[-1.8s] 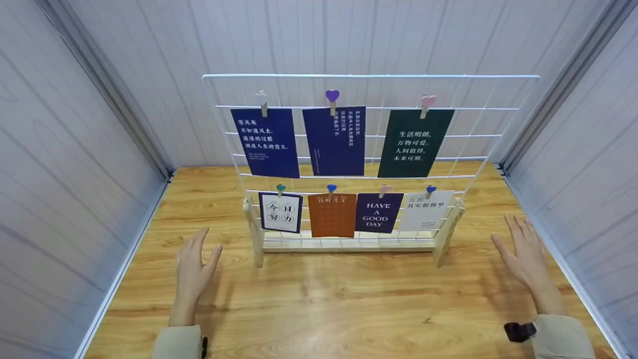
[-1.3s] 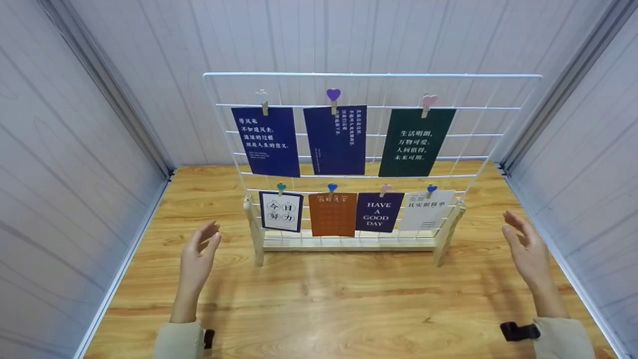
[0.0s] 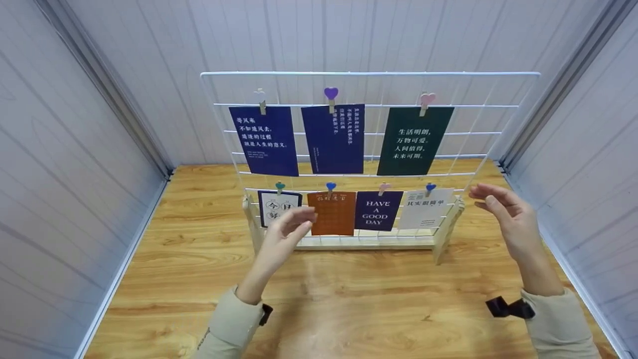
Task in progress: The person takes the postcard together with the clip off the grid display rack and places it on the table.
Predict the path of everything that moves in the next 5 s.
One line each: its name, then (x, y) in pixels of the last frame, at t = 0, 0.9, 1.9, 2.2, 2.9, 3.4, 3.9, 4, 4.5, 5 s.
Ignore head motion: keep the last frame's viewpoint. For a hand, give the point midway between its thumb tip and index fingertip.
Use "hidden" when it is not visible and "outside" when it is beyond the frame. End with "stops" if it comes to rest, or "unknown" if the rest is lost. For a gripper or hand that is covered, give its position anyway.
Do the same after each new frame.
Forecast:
left hand: (309, 215) (361, 192) (371, 171) (372, 169) (374, 166) (381, 166) (386, 177) (387, 182) (388, 194) (387, 216)
right hand: (479, 190) (463, 154) (437, 105) (429, 102) (421, 97) (421, 97) (422, 96) (423, 95) (425, 94) (429, 85)

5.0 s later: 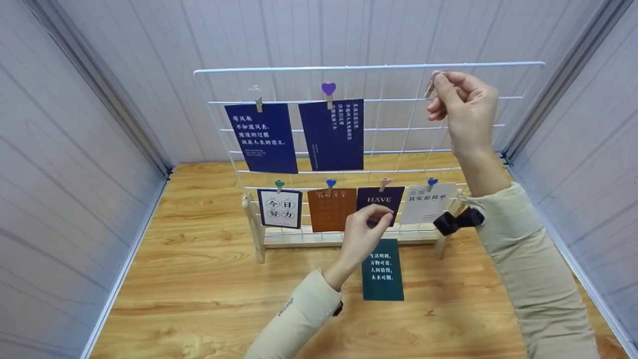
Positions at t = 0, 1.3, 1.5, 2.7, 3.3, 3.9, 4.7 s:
dark green postcard: (382, 269) (382, 269) (382, 269) (285, 294) (229, 308) (226, 309) (215, 309)
pink heart clip: (432, 85) (488, 210) (489, 222) (493, 281) (500, 289) stops
left hand: (389, 212) (361, 254) (362, 255) (267, 279) (212, 298) (202, 300) (241, 230)
right hand: (430, 78) (489, 204) (488, 218) (487, 277) (495, 285) (498, 285) (511, 244)

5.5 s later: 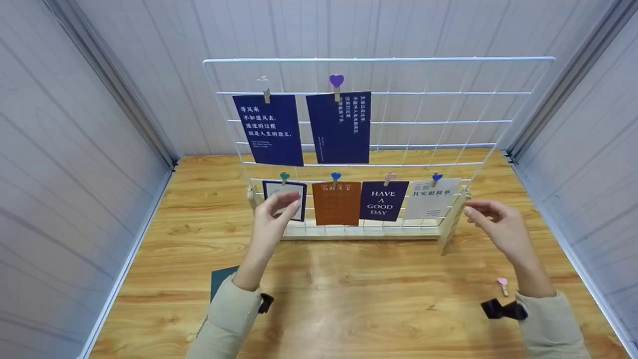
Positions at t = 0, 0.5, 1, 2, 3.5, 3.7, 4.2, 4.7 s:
left hand: (295, 197) (308, 173) (314, 160) (315, 155) (323, 156) stops
right hand: (463, 205) (429, 183) (398, 156) (338, 87) (331, 84) stops

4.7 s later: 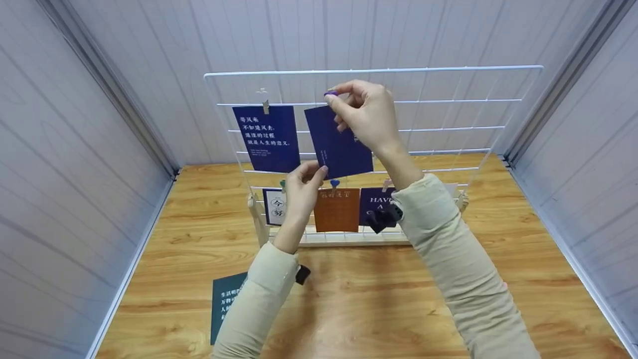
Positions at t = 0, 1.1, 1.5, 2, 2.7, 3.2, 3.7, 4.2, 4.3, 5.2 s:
blue postcard with vertical text: (339, 141) (336, 165) (318, 198) (296, 245) (290, 276) (283, 288) (277, 292) stops
purple heart clip: (331, 96) (342, 101) (369, 136) (411, 180) (446, 216) (477, 242) (481, 269) (483, 285) stops
left hand: (323, 165) (316, 189) (296, 223) (277, 269) (272, 295) (268, 303) (257, 304) (254, 306) (254, 306) (253, 274)
right hand: (324, 94) (336, 98) (364, 134) (406, 178) (441, 213) (470, 238) (476, 265) (479, 282) (480, 284) (488, 279)

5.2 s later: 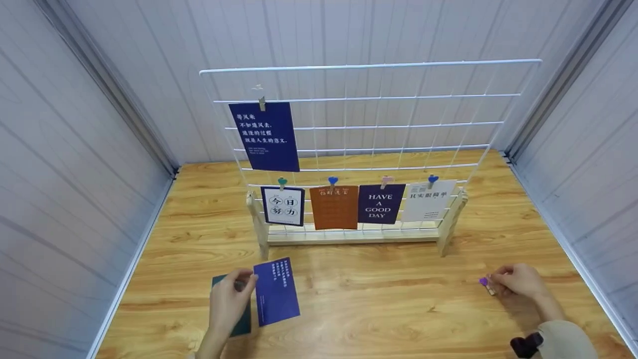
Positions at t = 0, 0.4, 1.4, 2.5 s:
left hand: (252, 272) (247, 252) (246, 177) (247, 164)
right hand: (488, 275) (492, 253) (406, 198) (295, 127)

